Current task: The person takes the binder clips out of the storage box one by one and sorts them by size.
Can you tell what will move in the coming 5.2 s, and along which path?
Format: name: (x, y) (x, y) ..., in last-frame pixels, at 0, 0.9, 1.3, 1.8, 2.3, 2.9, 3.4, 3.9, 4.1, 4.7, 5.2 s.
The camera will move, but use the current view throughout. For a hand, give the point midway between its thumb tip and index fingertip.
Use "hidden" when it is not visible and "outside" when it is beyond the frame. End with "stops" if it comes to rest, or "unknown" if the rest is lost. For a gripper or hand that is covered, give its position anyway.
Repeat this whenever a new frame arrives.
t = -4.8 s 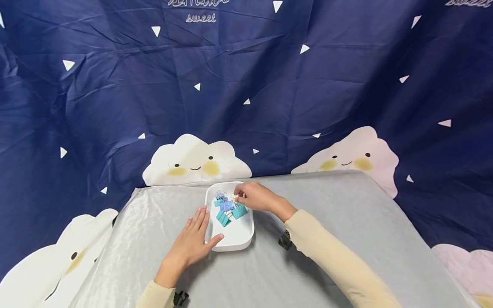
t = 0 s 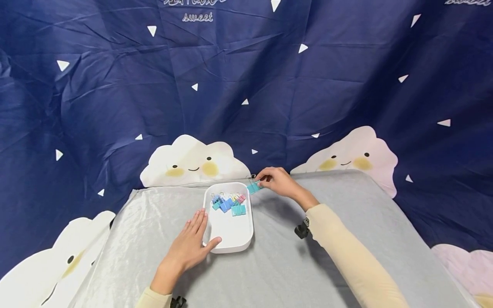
large teal binder clip: (253, 187) (268, 185) (266, 189) stops
large teal binder clip: (239, 210) (239, 210) (239, 210) (239, 210) (239, 210) (239, 210) (239, 210) (239, 210) (239, 210) (235, 208) (233, 219)
right hand: (262, 183) (278, 183) (276, 186) (276, 189) (275, 188) (276, 187) (269, 181) (248, 185) (242, 189) (238, 203) (241, 215)

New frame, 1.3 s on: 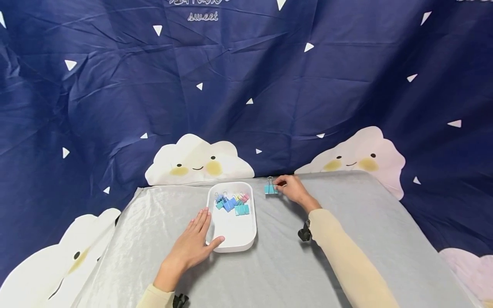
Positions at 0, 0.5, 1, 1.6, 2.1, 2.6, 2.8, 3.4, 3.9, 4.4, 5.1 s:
large teal binder clip: (242, 210) (242, 210) (242, 210) (242, 210) (242, 210) (242, 210) (242, 210) (238, 207) (237, 219) (235, 214) (238, 203)
right hand: (280, 186) (280, 189) (279, 188) (279, 187) (273, 181) (252, 184) (246, 189) (242, 203) (245, 215) (240, 213) (242, 199)

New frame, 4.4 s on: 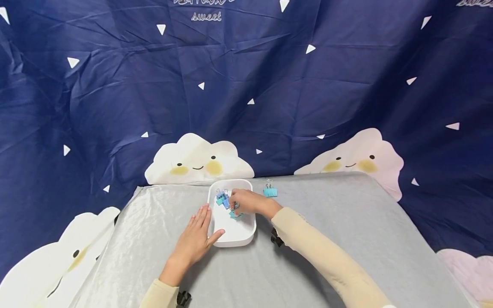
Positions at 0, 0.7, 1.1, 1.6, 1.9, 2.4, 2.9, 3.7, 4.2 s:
large teal binder clip: (236, 214) (238, 203) (240, 200) (244, 197) (247, 195) (256, 191) (267, 186) (282, 186) (286, 190)
right hand: (240, 212) (242, 199) (246, 194) (251, 192) (256, 189) (264, 186) (276, 183) (291, 183) (295, 186)

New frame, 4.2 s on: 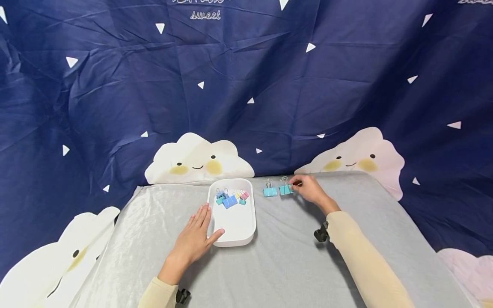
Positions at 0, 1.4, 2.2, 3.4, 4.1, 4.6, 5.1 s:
large blue binder clip: (230, 201) (230, 201) (230, 201) (230, 201) (227, 211) (226, 209) (231, 202)
right hand: (296, 185) (299, 186) (284, 175) (230, 181) (234, 205) (234, 204) (238, 196)

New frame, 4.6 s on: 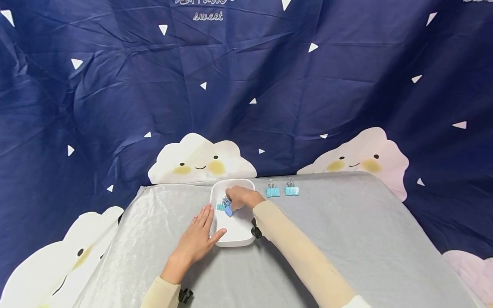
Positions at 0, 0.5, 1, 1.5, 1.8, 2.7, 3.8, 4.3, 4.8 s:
large blue binder clip: (229, 210) (234, 202) (235, 198) (234, 194) (237, 193) (258, 187) (291, 186) (304, 187) (312, 189)
right hand: (237, 204) (240, 196) (240, 191) (242, 189) (246, 187) (267, 183) (302, 183) (314, 184) (321, 185)

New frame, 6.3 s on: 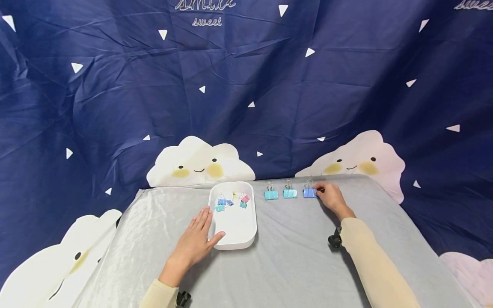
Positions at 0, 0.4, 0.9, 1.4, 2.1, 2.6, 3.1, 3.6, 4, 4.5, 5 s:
right hand: (320, 190) (320, 189) (320, 184) (300, 179) (264, 179) (238, 183) (224, 189) (223, 204) (228, 214) (230, 209) (228, 206)

